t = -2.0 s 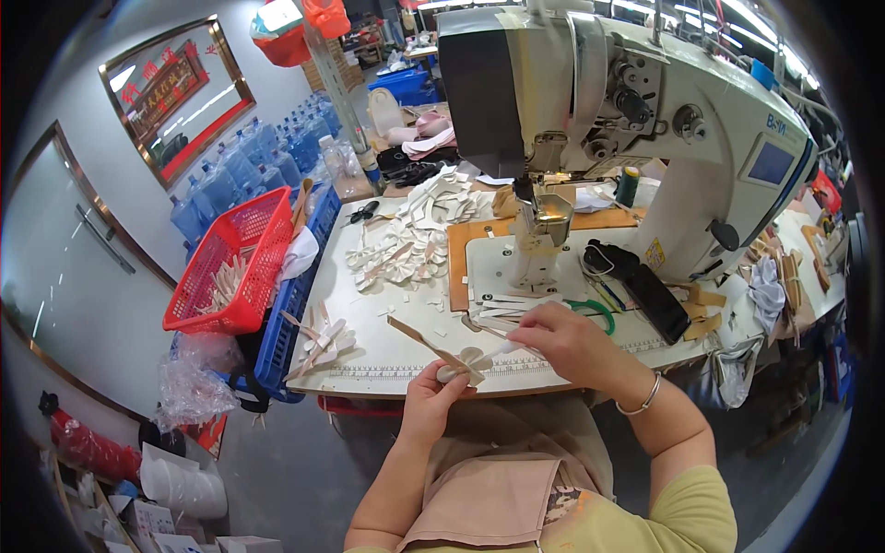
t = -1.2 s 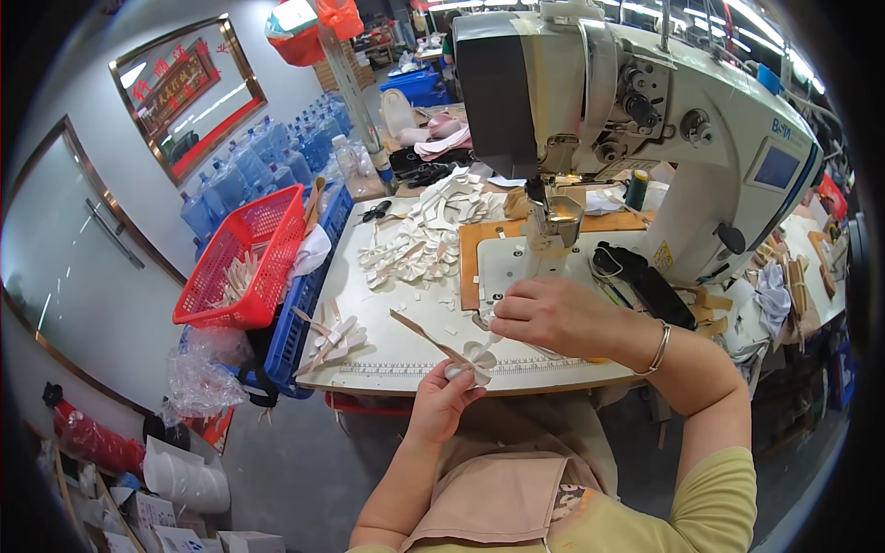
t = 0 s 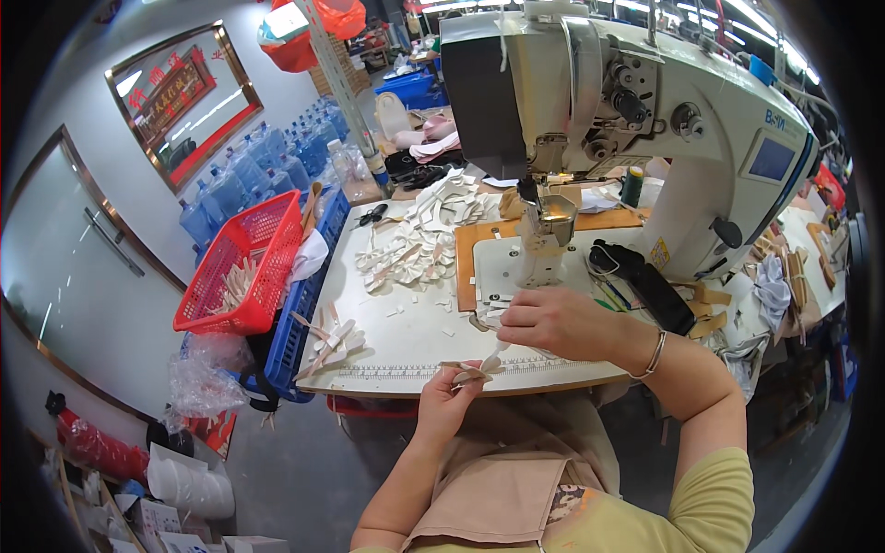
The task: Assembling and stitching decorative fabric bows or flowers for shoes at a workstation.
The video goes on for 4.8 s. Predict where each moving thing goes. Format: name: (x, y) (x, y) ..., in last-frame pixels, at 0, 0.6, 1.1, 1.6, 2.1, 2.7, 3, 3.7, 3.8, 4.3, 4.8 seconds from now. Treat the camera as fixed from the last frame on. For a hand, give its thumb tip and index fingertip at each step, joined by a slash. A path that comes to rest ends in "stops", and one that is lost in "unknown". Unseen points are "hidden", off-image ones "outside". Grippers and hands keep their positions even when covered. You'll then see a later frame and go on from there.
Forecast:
white fabric flower with tail: (474, 371) (371, 369) (389, 387) (435, 375) (452, 357) (467, 376) (464, 379) (468, 380) (467, 384) (470, 386) (458, 378)
small plastic glue bottle: (502, 343) (442, 295) (419, 307) stops
narrow cream fabric strip: (484, 324) (485, 319) (485, 316) (448, 347) (482, 345) (474, 365) (469, 374) (464, 380) (464, 388) (462, 389) (454, 382)
left hand: (479, 381)/(479, 366) (374, 372)/(363, 360) (392, 387)/(376, 360) (432, 379)/(441, 355) (447, 365)/(429, 349) (458, 374)/(456, 366) (467, 379)/(460, 373) (465, 385)/(462, 382) (466, 387)/(465, 381) (460, 384)/(464, 383) (436, 378)/(437, 378)
right hand: (529, 339)/(514, 336) (446, 302)/(446, 293) (494, 308)/(493, 302) (486, 361)/(477, 335) (468, 358)/(471, 355) (476, 373)/(470, 366) (478, 377)/(477, 368) (477, 384)/(469, 372) (479, 386)/(471, 375) (475, 388)/(465, 377) (482, 380)/(479, 374)

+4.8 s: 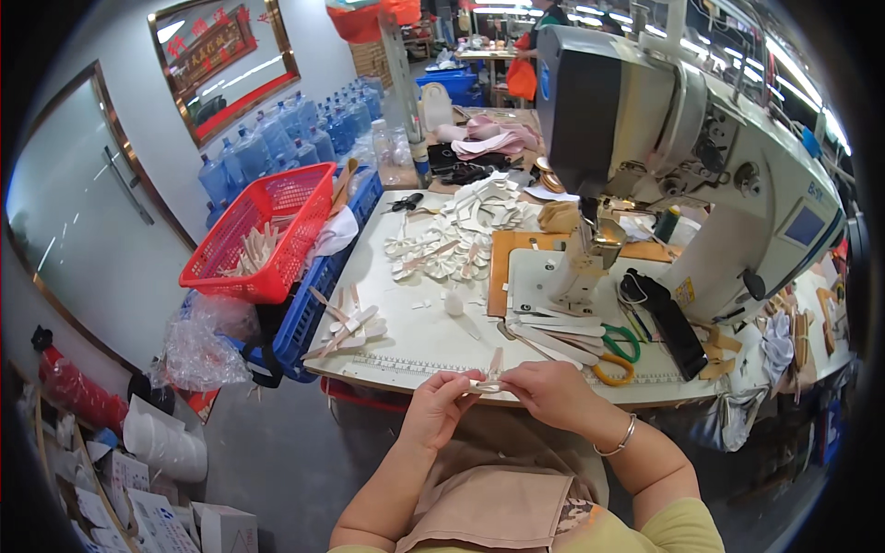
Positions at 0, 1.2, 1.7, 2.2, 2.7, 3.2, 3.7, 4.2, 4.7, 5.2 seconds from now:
white fabric flower with tail: (484, 383) (479, 381) (362, 331) (355, 322) stops
narrow cream fabric strip: (487, 387) (463, 372) (364, 331) (346, 331) stops
white fabric flower with tail: hidden hidden hidden (475, 248) (494, 319) (496, 347) (505, 335) (491, 338) (479, 345) (487, 343)
left hand: (462, 379)/(463, 379) (438, 363)/(441, 361) (350, 347)/(353, 345) (362, 364)/(364, 356) (492, 334)/(489, 322) (487, 356)/(486, 354) (483, 335)/(488, 340) (468, 336)/(474, 339) (451, 332)/(458, 336) (479, 344)/(475, 334)
right hand: (511, 389)/(509, 382) (492, 384)/(500, 376) (402, 349)/(392, 334) (486, 256)/(480, 245) (538, 361)/(524, 348) (502, 359)/(504, 352) (510, 342)/(508, 338) (507, 346)/(505, 338) (481, 362)/(491, 359) (500, 343)/(498, 343)

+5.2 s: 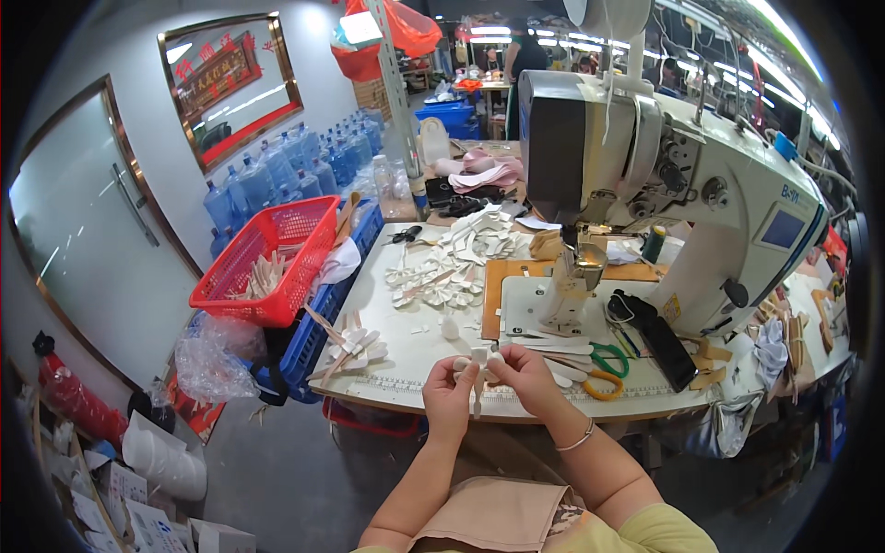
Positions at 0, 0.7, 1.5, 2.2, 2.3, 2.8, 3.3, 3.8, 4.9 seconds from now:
white fabric flower with tail: (478, 362) (489, 349) (489, 368) (483, 363) (485, 360) (484, 362) (480, 397) (461, 381) (442, 392)
left hand: (470, 364)/(467, 354) (475, 361)/(473, 344) (484, 371)/(483, 362) (461, 358)/(471, 359) (460, 357)/(470, 357) (458, 356)/(472, 358) (462, 400)/(474, 382) (460, 390)/(456, 380) (449, 390)/(441, 381)
right hand: (490, 362)/(489, 362) (492, 363)/(491, 357) (495, 361)/(495, 365) (489, 374)/(490, 374) (489, 374)/(490, 374) (501, 358)/(500, 362) (494, 373)/(490, 389) (482, 394)/(483, 378) (528, 339)/(530, 323)

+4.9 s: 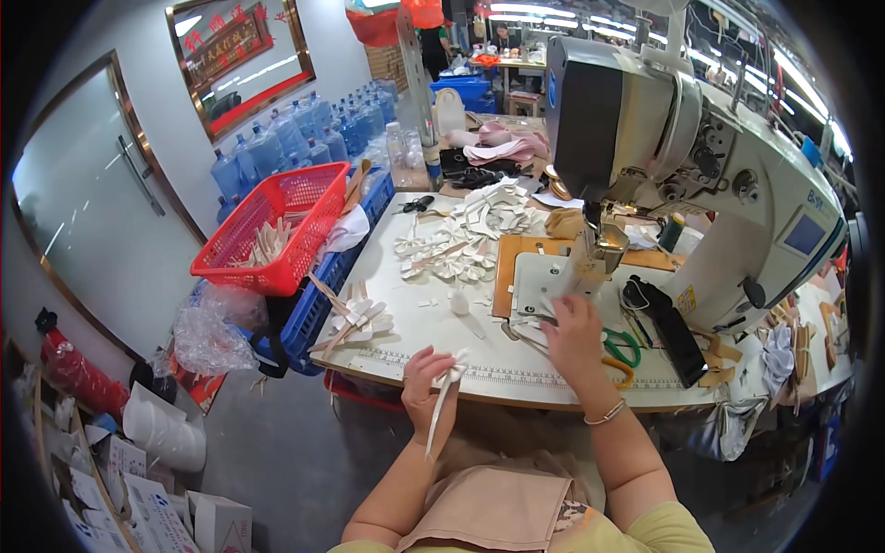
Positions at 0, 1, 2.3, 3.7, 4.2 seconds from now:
small plastic glue bottle: (459, 304) (456, 306) (461, 326) (461, 303) (468, 304)
white fabric flower with tail: (451, 372) (398, 360) (435, 362) (428, 362) (481, 375)
narrow cream fabric strip: (552, 308) (568, 323) stops
left hand: (459, 370)/(451, 360) (400, 368)/(393, 356) (431, 370)/(429, 357) (431, 368)/(427, 358) (467, 382)/(480, 376)
right hand: (542, 321)/(546, 305) (458, 319)/(454, 306) (480, 325)/(472, 318) (464, 304)/(467, 295) (491, 370)/(485, 363)

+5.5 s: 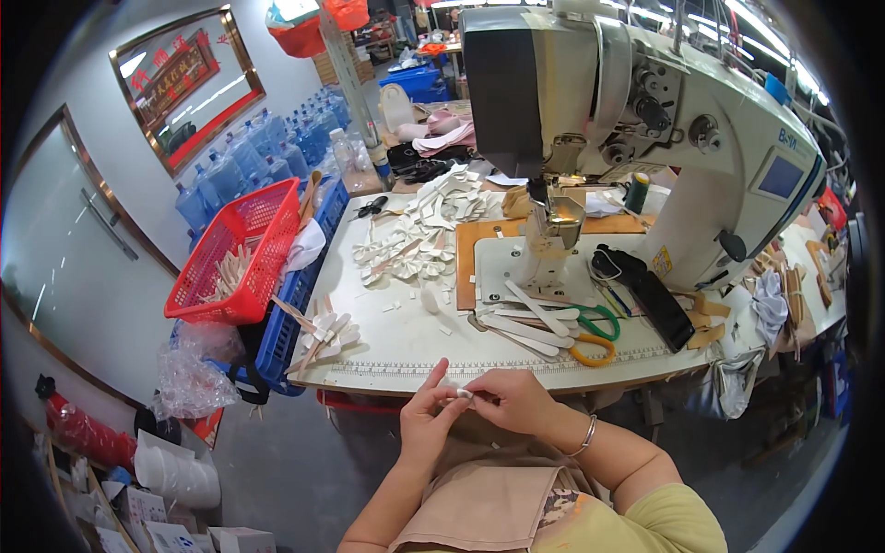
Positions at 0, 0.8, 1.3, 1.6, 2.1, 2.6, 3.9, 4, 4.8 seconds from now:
white fabric flower with tail: (462, 394) (437, 396) (447, 390) (460, 389) (454, 392) (459, 408) (318, 319) stops
narrow cream fabric strip: (535, 307) (535, 307) (462, 375) (462, 383) (454, 384) (447, 397) (286, 326) stops
left hand: (464, 403)/(459, 395) (427, 396)/(430, 394) (423, 381)/(425, 380) (440, 386)/(437, 384) (448, 388)/(443, 377) (448, 398)/(446, 395) (364, 307)/(354, 288) (370, 285)/(364, 272) (376, 282)/(376, 273)
right hand: (475, 398)/(472, 390) (499, 342)/(502, 336) (486, 374)/(479, 371) (487, 385)/(486, 384) (470, 390)/(466, 381) (457, 411)/(458, 407) (463, 371)/(463, 366) (460, 374)/(460, 369) (459, 383)/(461, 379)

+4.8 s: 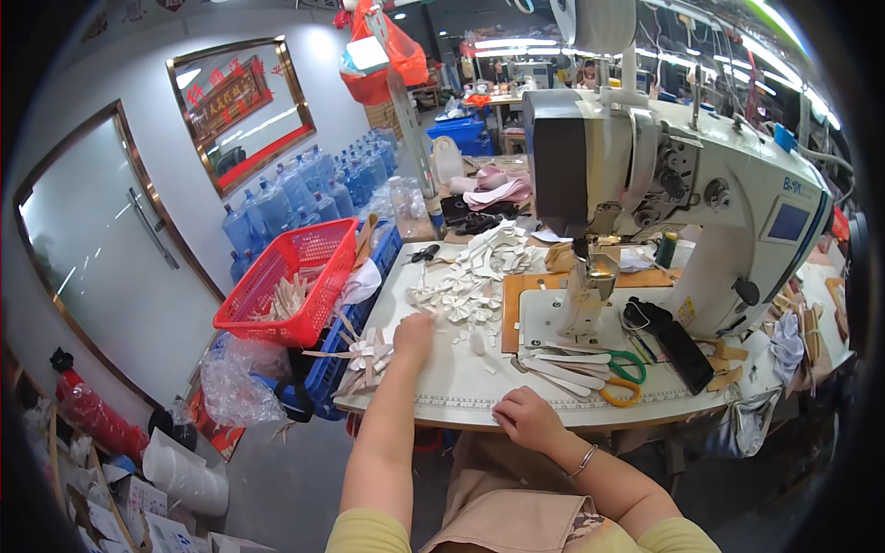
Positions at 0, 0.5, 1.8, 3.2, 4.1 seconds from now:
white fabric flower with tail: (430, 312) (461, 388) (492, 388) (570, 445) (604, 304)
left hand: (428, 322)/(428, 314) (447, 391)/(445, 367) (471, 381)/(474, 383) (556, 446)/(554, 441) (588, 307)/(586, 305)
right hand: (500, 416)/(502, 414) (477, 391)/(474, 389) (495, 393)/(499, 396) (560, 429)/(563, 419) (614, 318)/(619, 299)

